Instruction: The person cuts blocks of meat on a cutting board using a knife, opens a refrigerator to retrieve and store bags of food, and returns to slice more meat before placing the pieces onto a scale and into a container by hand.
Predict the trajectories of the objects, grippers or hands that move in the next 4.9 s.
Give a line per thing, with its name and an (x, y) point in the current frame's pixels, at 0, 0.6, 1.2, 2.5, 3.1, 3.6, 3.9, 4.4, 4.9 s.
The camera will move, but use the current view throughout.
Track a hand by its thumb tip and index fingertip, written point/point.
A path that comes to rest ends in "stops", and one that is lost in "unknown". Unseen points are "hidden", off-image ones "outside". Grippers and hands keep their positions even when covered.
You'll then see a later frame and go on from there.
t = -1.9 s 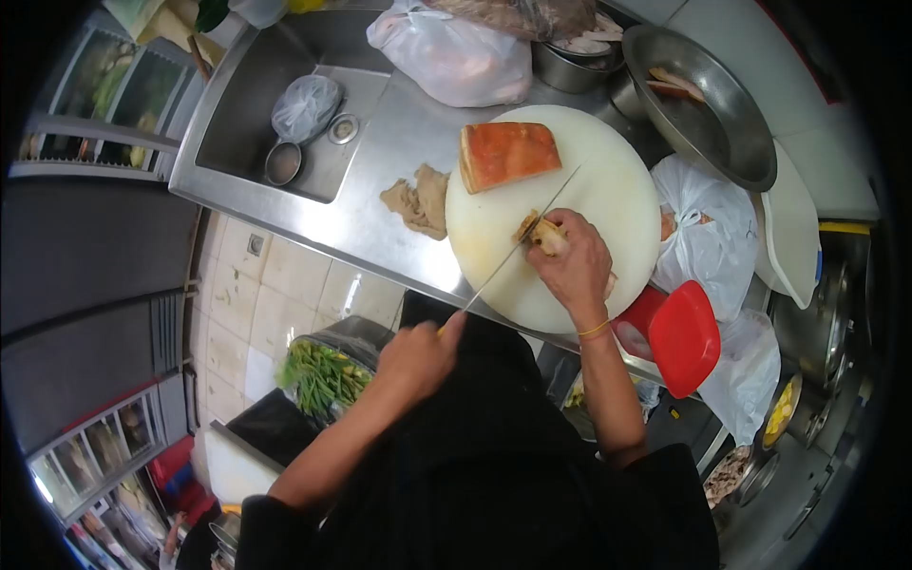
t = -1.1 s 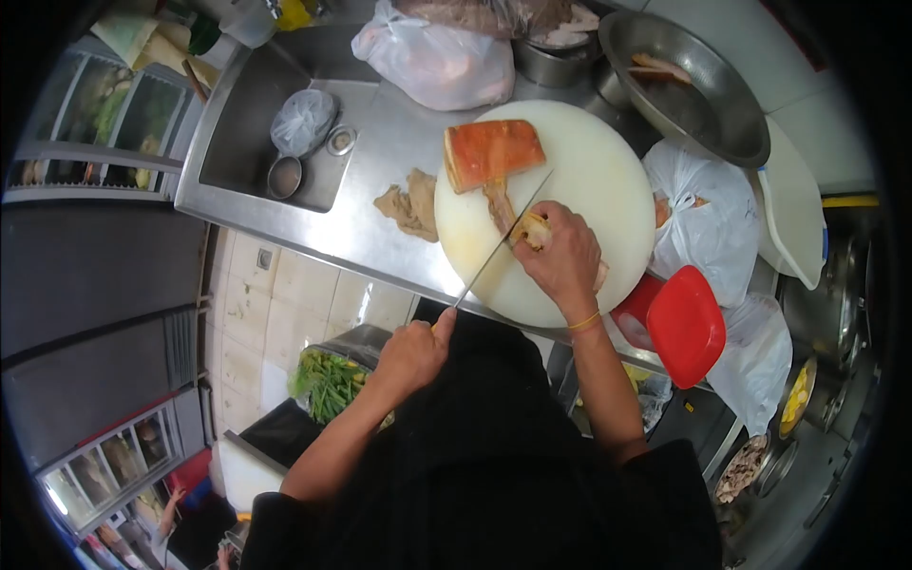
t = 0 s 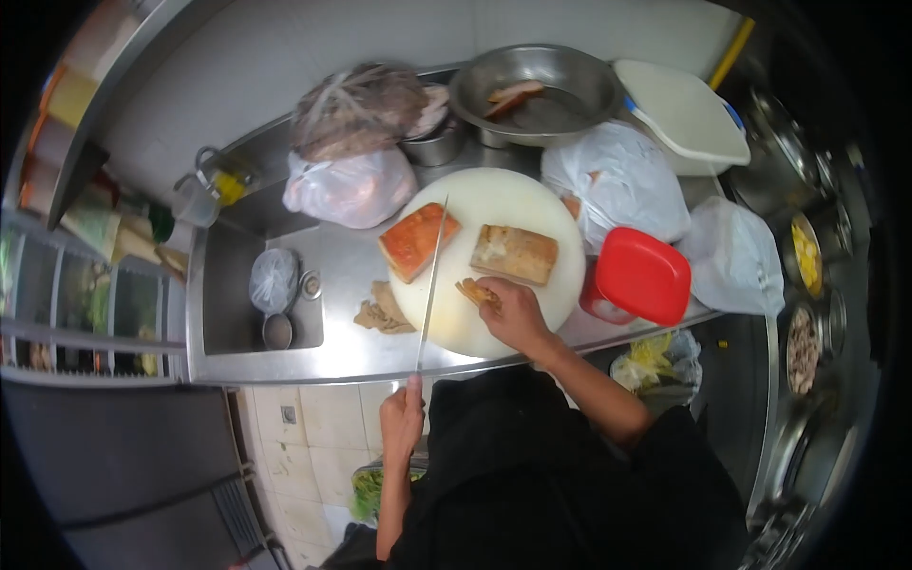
yellow-handled knife: (429, 296) (459, 276) (457, 275) (464, 261) stops
thin slice of pork: (476, 294) (576, 229) (514, 101) stops
left hand: (412, 377)/(419, 409) (434, 340)/(438, 377) (453, 323)/(441, 353) (415, 391)/(405, 389) (388, 394)/(377, 390) (350, 284)/(335, 283) (320, 192)/(302, 188) (318, 168)/(317, 170) (317, 213)/(320, 206)
right hand: (484, 300)/(482, 284) (602, 233)/(605, 210) (500, 269)/(493, 220) (508, 289)/(502, 241) (504, 303)/(502, 245) (487, 293)/(493, 233) (447, 232)/(456, 186) (343, 134)/(319, 101) (352, 91)/(354, 86)

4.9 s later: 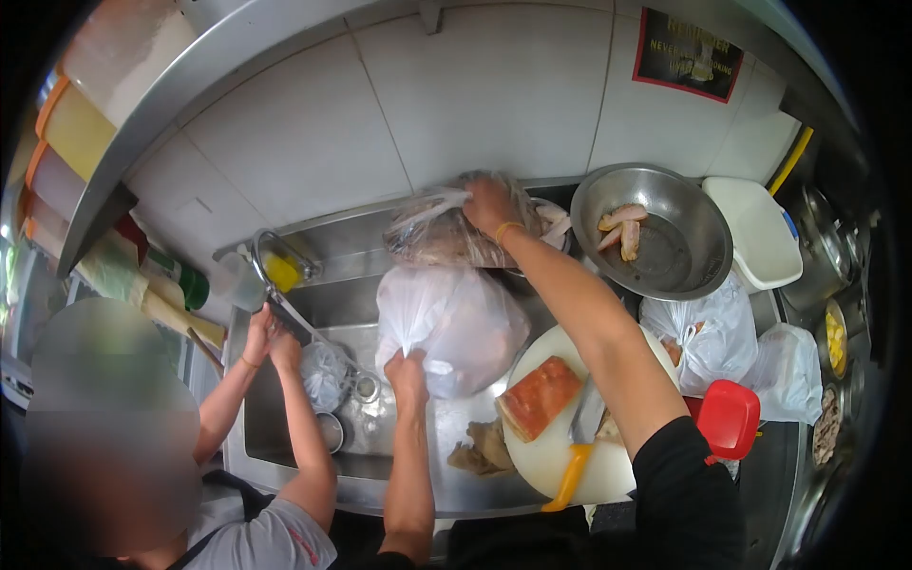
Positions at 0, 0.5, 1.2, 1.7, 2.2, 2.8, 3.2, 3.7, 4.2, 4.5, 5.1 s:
white plastic bag of meat: (450, 328) (419, 401) (394, 441) (398, 487) (382, 497) (269, 525) (257, 552) (318, 567) (329, 557) (321, 552) (309, 564)
clear bag of brown meat: (459, 228) (468, 245) (460, 253) (459, 254) (468, 252) stops
brown rag: (482, 449) (482, 449) (482, 449) (482, 449) (497, 499) (511, 459) (501, 443) hidden hidden hidden hidden
grey freezer door: (92, 478) (92, 478) (92, 478) (92, 478) (92, 478) (92, 478) (92, 478) (92, 478) (113, 519) (111, 516) (122, 569)
left hand: (419, 350)/(418, 339) (422, 446)/(422, 440) (375, 469)/(367, 483) (350, 515)/(356, 514) (331, 521)/(333, 520) (239, 548)/(244, 545) (242, 559)/(247, 558) outside (318, 569)/outside (304, 561)/(319, 566) (292, 568)/outside
right hand: (466, 204)/(466, 196) (431, 229)/(426, 224) (451, 292)/(444, 253) (431, 312)/(418, 270) (478, 507)/(472, 480) (479, 441)/(477, 431) (453, 437)/(469, 420) (185, 489)/(176, 476) (126, 466)/(119, 450) (132, 475)/(124, 459) outside/(163, 555)

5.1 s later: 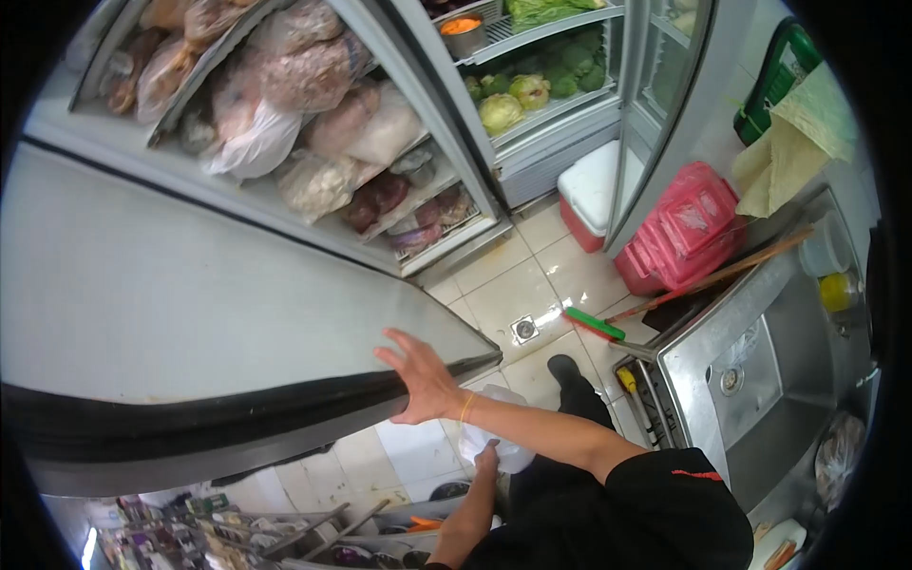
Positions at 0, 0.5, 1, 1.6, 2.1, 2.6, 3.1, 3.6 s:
white plastic bag of meat: (497, 432) (497, 483) (505, 462) (490, 392) (455, 353) (471, 348) stops
grey freezer door: (200, 306) (189, 352) (195, 332) stops
left hand: (496, 439)/(495, 451) (504, 468)/(499, 480) (509, 469)/(502, 481) (488, 402)/(486, 415) (466, 352)/(468, 368) (487, 351)/(486, 362) (484, 363)/(486, 374) (488, 367)/(489, 376)
right hand: (393, 411)/(378, 348) (345, 463)/(321, 422) (570, 382)/(578, 370) (599, 368)/(610, 362) (608, 330)/(614, 324) (560, 267)/(561, 261) (507, 256)/(508, 242) (415, 170)/(426, 143)

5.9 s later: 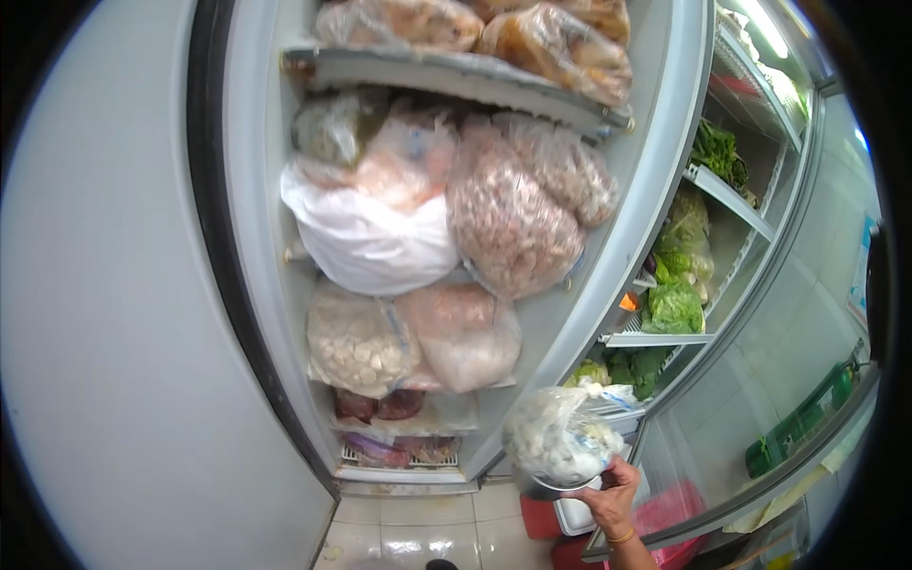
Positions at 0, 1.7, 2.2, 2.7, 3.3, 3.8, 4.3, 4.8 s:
white plastic bag of meat: hidden hidden hidden outside outside (463, 412) (444, 409) (454, 403)

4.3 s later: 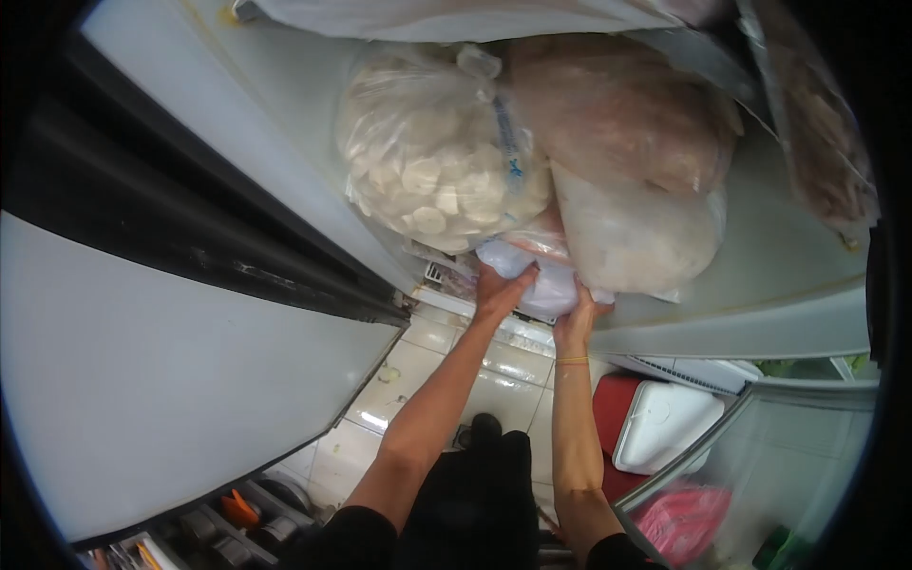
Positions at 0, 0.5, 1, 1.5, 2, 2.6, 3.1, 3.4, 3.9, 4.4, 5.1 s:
white plastic bag of meat: (539, 279) (562, 269) (557, 265) (570, 270) stops
grey freezer door: (164, 378) (164, 378) (164, 378) (164, 378) (46, 202) (24, 239) (28, 284) hidden hidden hidden hidden
left hand: (538, 267)/(500, 247) (560, 234)/(540, 211) (421, 429)/(404, 421) (295, 511)/(279, 503) (242, 505)/(214, 489) (197, 516)/(181, 494) (200, 536)/(184, 511) (243, 559)/(212, 532) outside outside outside
right hand: (592, 278)/(601, 272) (594, 234)/(595, 233) (597, 268)/(617, 293) (530, 532)/(545, 526) outside outside outside outside outside outside outside

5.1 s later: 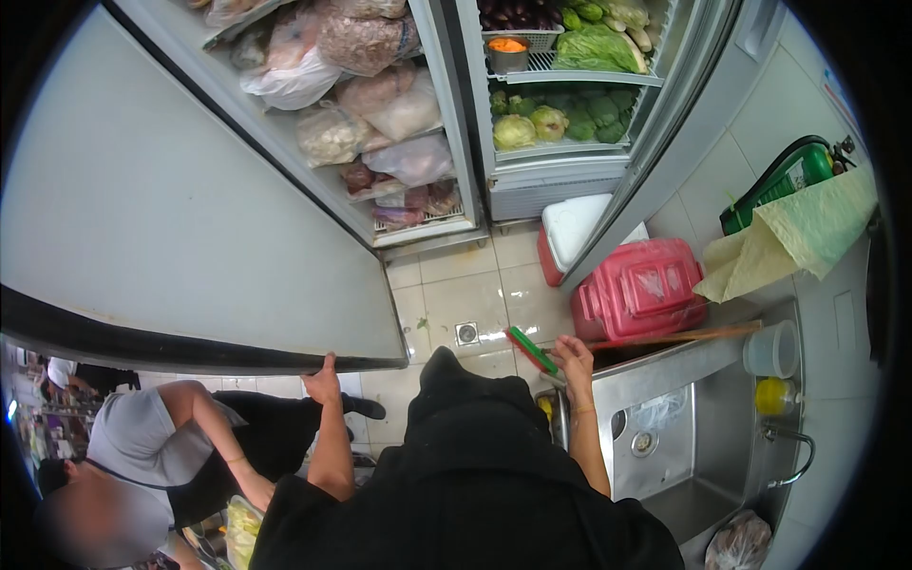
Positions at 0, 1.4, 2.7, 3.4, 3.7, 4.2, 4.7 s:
grey freezer door: (178, 214) (186, 233) (185, 228) (297, 248) (352, 298) (366, 301) (367, 302)
left hand: (332, 355)/(310, 366) (321, 355)/(297, 359) (318, 355)/(291, 361) (380, 345)/(355, 343) (430, 344)/(409, 332) (444, 347)/(428, 332) (439, 349)/(428, 335)
right hand: (557, 341)/(558, 337) (551, 340)/(552, 337) (558, 338)/(560, 333) (524, 344)/(530, 343) (523, 366)/(530, 365) (549, 393)/(553, 392) (537, 394)/(541, 396)

